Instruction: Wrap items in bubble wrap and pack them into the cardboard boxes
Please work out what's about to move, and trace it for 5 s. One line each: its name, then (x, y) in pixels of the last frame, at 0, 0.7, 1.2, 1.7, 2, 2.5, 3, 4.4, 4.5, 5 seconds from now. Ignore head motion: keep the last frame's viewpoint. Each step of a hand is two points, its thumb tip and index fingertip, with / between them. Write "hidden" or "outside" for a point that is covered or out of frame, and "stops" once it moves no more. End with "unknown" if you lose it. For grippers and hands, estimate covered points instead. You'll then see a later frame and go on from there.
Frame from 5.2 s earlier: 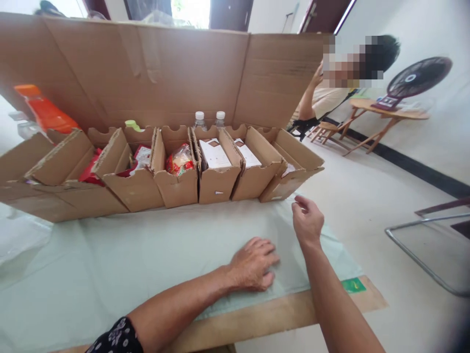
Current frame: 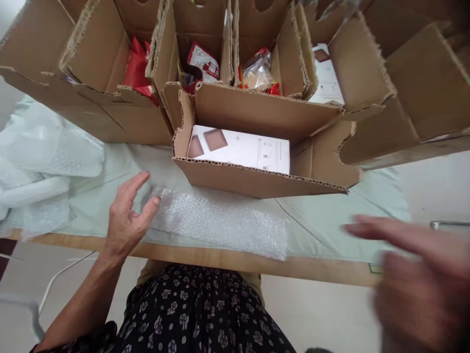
long bubble wrap strip: (219, 222) (219, 223) (201, 238) (187, 231) (177, 218) (169, 216) (163, 196) (169, 206) (171, 206) (167, 213)
left hand: (163, 197)/(155, 171) (162, 211)/(158, 194) (144, 207)/(145, 192) (124, 198)/(130, 190) (136, 163)/(128, 133) (167, 270)/(177, 245) (164, 224)/(162, 203) (158, 234)/(162, 229) (157, 232)/(162, 225) (156, 236)/(158, 226)
right hand: (369, 250)/(359, 218) (286, 234)/(295, 217) (255, 261)/(258, 251) (229, 268)/(233, 260) (198, 259)/(210, 225) (193, 253)/(204, 224) (196, 236)/(179, 223) (186, 233)/(184, 222) (185, 241)/(180, 233) (183, 235)/(180, 222)

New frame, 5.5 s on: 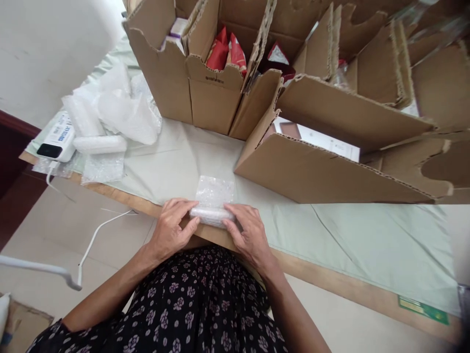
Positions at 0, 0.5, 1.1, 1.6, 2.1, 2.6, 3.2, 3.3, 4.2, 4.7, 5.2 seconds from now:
cardboard box with white carton: (334, 150) (334, 150) (334, 150) (334, 150) (334, 150) (334, 150) (329, 188) (307, 201) (439, 243) outside outside
long bubble wrap strip: (214, 206) (217, 198) (231, 234) (452, 159) (361, 172) (350, 173) outside stops
left hand: (196, 216)/(199, 205) (193, 210)/(188, 191) (230, 243)/(239, 220) (226, 218)/(234, 208) (227, 219)/(234, 213) (230, 215)/(236, 210) (255, 218)/(250, 183) (238, 229)/(235, 193) (297, 285)/(318, 231) (418, 228)/(410, 177) (423, 233)/(401, 192)
right hand: (226, 219)/(222, 206) (228, 210)/(224, 201) (240, 244)/(240, 229) outside (400, 165)/(386, 170) (396, 168)/(386, 166) (333, 237)/(349, 220) (324, 248)/(349, 228) outside (383, 319)/(435, 331) (382, 265)/(436, 277)

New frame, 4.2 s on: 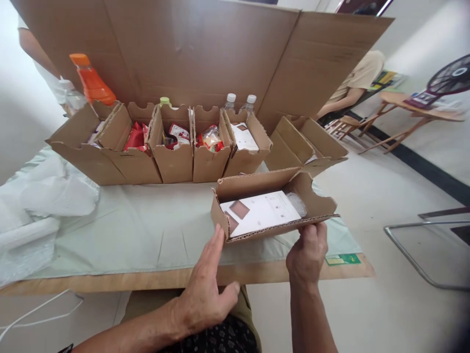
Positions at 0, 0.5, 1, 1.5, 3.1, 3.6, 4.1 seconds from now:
cardboard box with white carton: (268, 208) (307, 221) (308, 197) (305, 188) (287, 149) stops
cardboard box with white carton: (246, 143) (246, 143) (246, 143) (246, 143) (246, 143) (253, 164) (257, 219)
left hand: (231, 282)/(222, 229) (268, 203)/(258, 177) (284, 204)/(269, 184) (284, 211)/(273, 191) (271, 208)/(266, 193) (233, 238)/(228, 211) (206, 277)/(202, 242)
right hand: (309, 223)/(303, 218) (296, 277)/(323, 267) (287, 236)/(314, 229) (285, 224)/(317, 213) (271, 181)/(272, 168) (257, 184)/(251, 185) unknown

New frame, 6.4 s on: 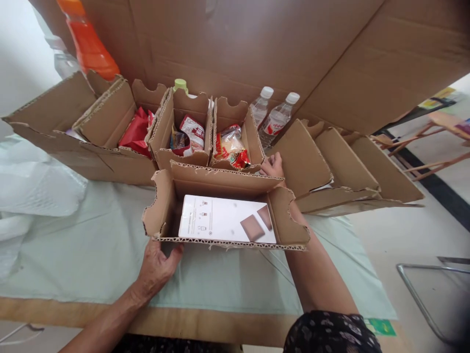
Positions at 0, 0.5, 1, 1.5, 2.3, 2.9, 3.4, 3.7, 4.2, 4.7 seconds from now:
cardboard box with white carton: (224, 211) (237, 214) (237, 220) stops
short bubble wrap sheet: (44, 188) (44, 188) (44, 188) (120, 250) (118, 253) (118, 240) (60, 216) outside (65, 205) (65, 205)
long bubble wrap strip: (13, 233) (13, 233) (13, 233) (13, 233) (13, 233) outside (10, 290) (67, 307) (113, 321) (205, 322)
left hand: (180, 239)/(174, 219) (185, 244)/(181, 218) (56, 239)/(39, 216) (97, 285)/(106, 281) (24, 263)/(37, 231) outside outside outside/(30, 294) (31, 340)/(76, 265) (177, 297)/(156, 237)

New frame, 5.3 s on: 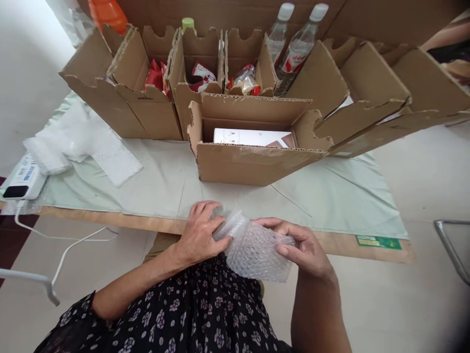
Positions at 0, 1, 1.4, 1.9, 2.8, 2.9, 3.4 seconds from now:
long bubble wrap strip: (253, 247) (250, 251) (220, 216) (176, 203) (169, 178) (169, 178) (171, 188)
left hand: (226, 232)/(225, 224) (225, 222)/(222, 219) (160, 188)/(160, 192) (161, 159)/(151, 136) (158, 203)/(155, 182) (162, 208)/(158, 189) (164, 207)/(167, 197)
right hand: (277, 245)/(276, 248) (278, 273)/(273, 272) (282, 227)/(286, 231) (193, 240)/(190, 223) (189, 208)/(178, 204) (187, 207)/(177, 205) (187, 213)/(180, 207)

